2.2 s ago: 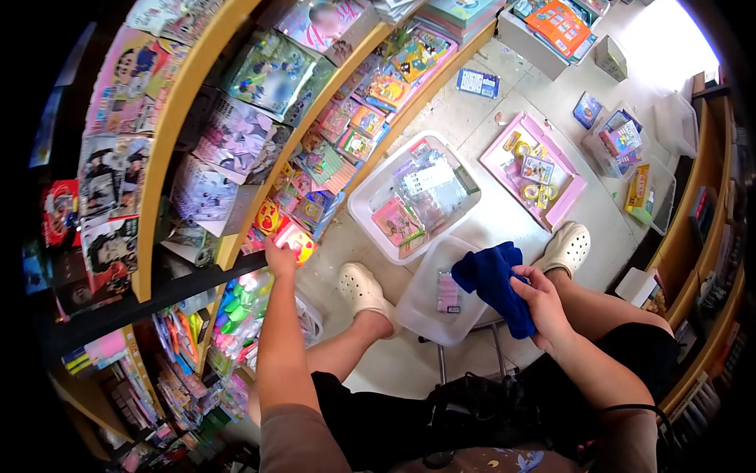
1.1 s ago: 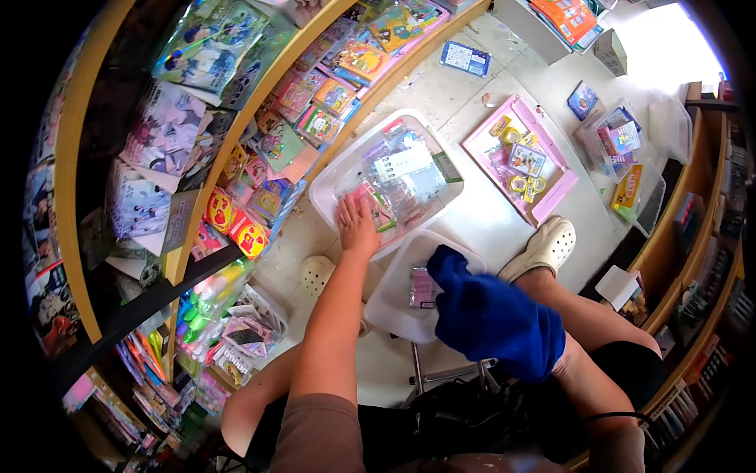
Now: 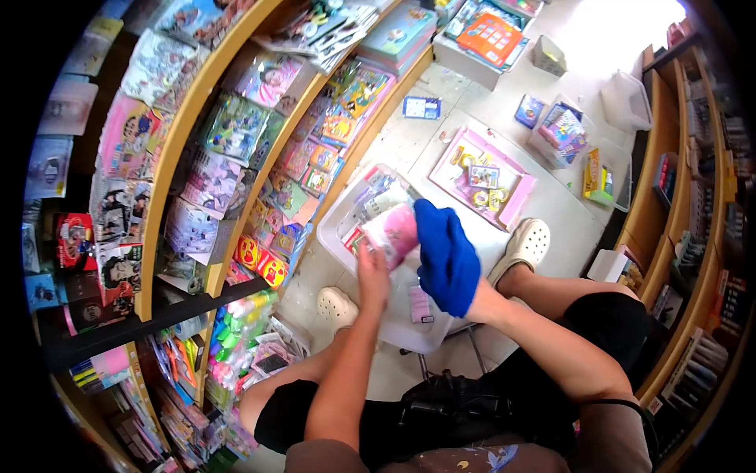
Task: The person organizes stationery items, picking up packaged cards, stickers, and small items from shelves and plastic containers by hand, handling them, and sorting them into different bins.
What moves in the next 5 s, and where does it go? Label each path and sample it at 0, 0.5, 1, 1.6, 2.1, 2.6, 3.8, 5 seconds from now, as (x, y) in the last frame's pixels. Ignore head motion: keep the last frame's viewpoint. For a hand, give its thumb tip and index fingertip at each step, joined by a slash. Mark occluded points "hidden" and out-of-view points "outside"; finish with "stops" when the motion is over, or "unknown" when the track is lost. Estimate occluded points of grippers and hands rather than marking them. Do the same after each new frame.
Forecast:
blue cleaning cloth: (446, 258) (494, 234) (510, 255) (501, 249) (492, 249) (500, 262) (451, 295) (457, 277)
large pink illustrated packet: (392, 233) (519, 312) (513, 312) (512, 279) (466, 314) (485, 330) hidden (422, 268)
left hand: (380, 249)/(379, 238) (455, 325)/(449, 296) (463, 326)/(423, 294) (483, 286)/(467, 248) (394, 299)/(426, 259) (442, 315)/(449, 280) (432, 289)/(469, 267) (417, 278)/(414, 272)
right hand: (429, 259)/(427, 225) (490, 221)/(474, 233) (496, 228)/(452, 249) (478, 229)/(474, 234) (484, 238)/(493, 234) (481, 247)/(475, 249) (439, 306)/(441, 272) (448, 274)/(440, 279)

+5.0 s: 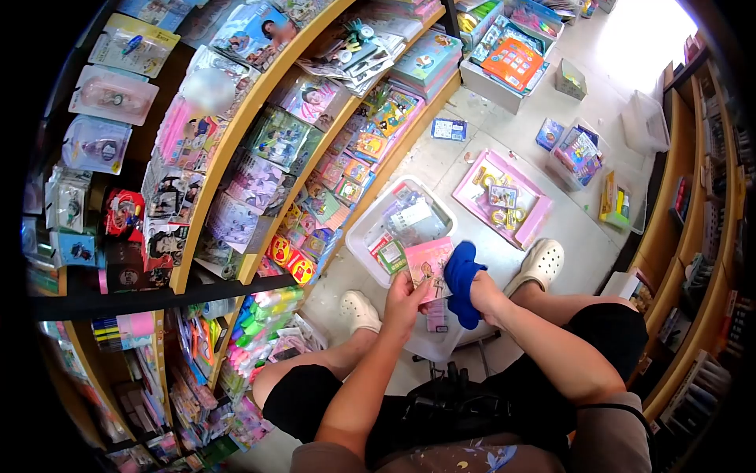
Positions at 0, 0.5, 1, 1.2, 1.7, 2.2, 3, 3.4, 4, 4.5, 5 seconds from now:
blue cleaning cloth: (463, 281) (472, 287) (473, 281) (466, 275) (464, 272) (461, 268) (472, 274) (482, 268) (475, 281) (481, 274) (451, 294)
large pink illustrated packet: (430, 268) (342, 181) (337, 152) (334, 158) stops
clear packet with white back and yellow cartoon front: (410, 216) (410, 216) (410, 216) (410, 216) (410, 216) (410, 216) (439, 266) (466, 316) (449, 318) (461, 302) (453, 311)
left hand: (427, 279)/(424, 274) (338, 192)/(333, 188) (334, 170)/(333, 170) (352, 195)/(350, 193) (398, 231)/(394, 225) (399, 226)/(390, 213) (465, 278)/(468, 259) (468, 323)/(465, 284) (436, 324)/(426, 305) (450, 327)/(453, 297) (436, 296)/(465, 287)
right hand: (454, 278)/(448, 282) (467, 291)/(463, 290) (465, 286)/(466, 277) (452, 271)/(455, 262) (451, 285)/(447, 281) (446, 287)/(444, 278) (479, 275)/(475, 258) (465, 265)/(448, 268) (457, 284)/(449, 285) (468, 276)/(468, 277) (452, 297)/(449, 281)

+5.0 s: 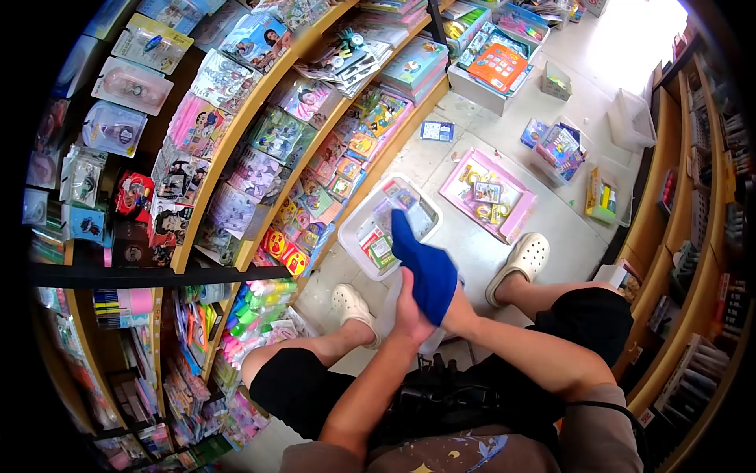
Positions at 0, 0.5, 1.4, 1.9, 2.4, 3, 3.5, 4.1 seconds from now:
blue cleaning cloth: (426, 270) (476, 246) (439, 261) (443, 259) (468, 238) (430, 268) (473, 239) (450, 251)
clear packet with white back and yellow cartoon front: (436, 298) (432, 306) (415, 312) stops
small pink card pack: hidden hidden hidden (395, 246) (442, 277) (444, 276) (446, 275) (302, 239)
left hand: (414, 273)/(442, 266) (429, 305)/(435, 298) (389, 268)/(384, 262) (391, 256)/(387, 238) (455, 280)/(452, 253) (401, 241)/(434, 234) (451, 252)/(459, 235) (306, 236)/(302, 234)
right hand: (428, 273)/(425, 257) (476, 223)/(462, 232) (426, 264)/(421, 256) (424, 260)/(421, 245) (440, 242)/(442, 239) (419, 245)/(405, 249) (462, 226)/(457, 226) (433, 247)/(437, 234)

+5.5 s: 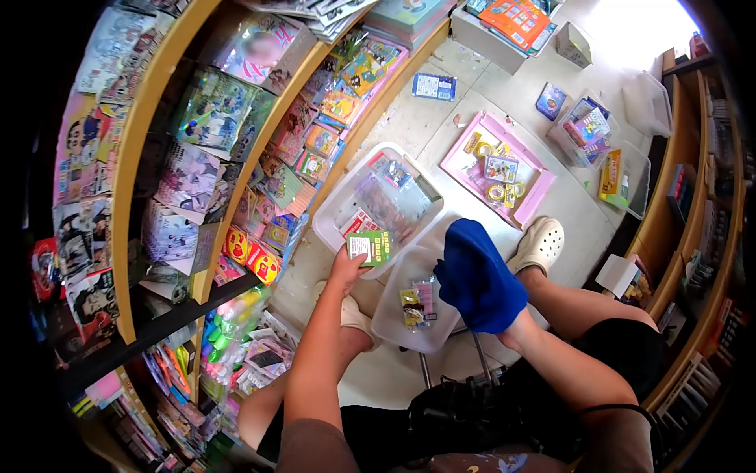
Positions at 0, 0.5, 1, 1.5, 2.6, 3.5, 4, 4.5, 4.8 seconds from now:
blue cleaning cloth: (480, 278) (485, 277) (479, 310) (449, 247) (411, 256) (450, 285) (469, 228) (472, 218) (488, 218)
green astronaut card packs: (369, 248) (458, 289) (444, 374) (360, 326) (335, 307) (367, 301) (424, 292) (394, 267) (379, 261)
left hand: (365, 254)/(361, 240) (462, 304)/(459, 264) (407, 334)/(463, 316) (325, 308)/(353, 249) (319, 308)/(314, 248) (317, 278)/(350, 228) (411, 288)/(420, 240) (354, 285)/(371, 231) (317, 263)/(347, 235)
right hand: (478, 271)/(468, 246) (465, 266)/(470, 250) (450, 304)/(433, 280) (418, 182)/(410, 191) (369, 236)/(368, 237) (398, 280)/(405, 224) (445, 202)/(443, 192) (442, 200)/(440, 186) (460, 201)/(456, 198)

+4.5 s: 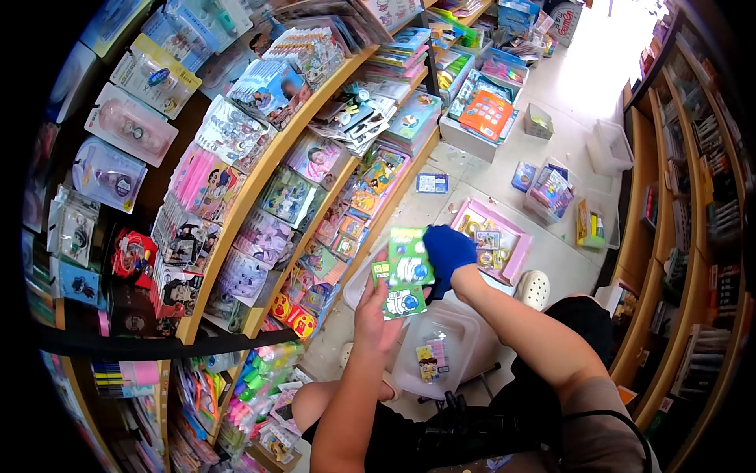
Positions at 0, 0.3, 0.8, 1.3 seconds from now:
blue cleaning cloth: (448, 254) (457, 253) (431, 269) (450, 257)
left hand: (382, 278)/(390, 255) (360, 277)/(377, 264) (381, 275)/(401, 264) (390, 283)/(404, 274)
right hand: (429, 245)/(427, 238) (439, 245)/(437, 244) (406, 285)/(405, 263) (439, 239)/(433, 246)

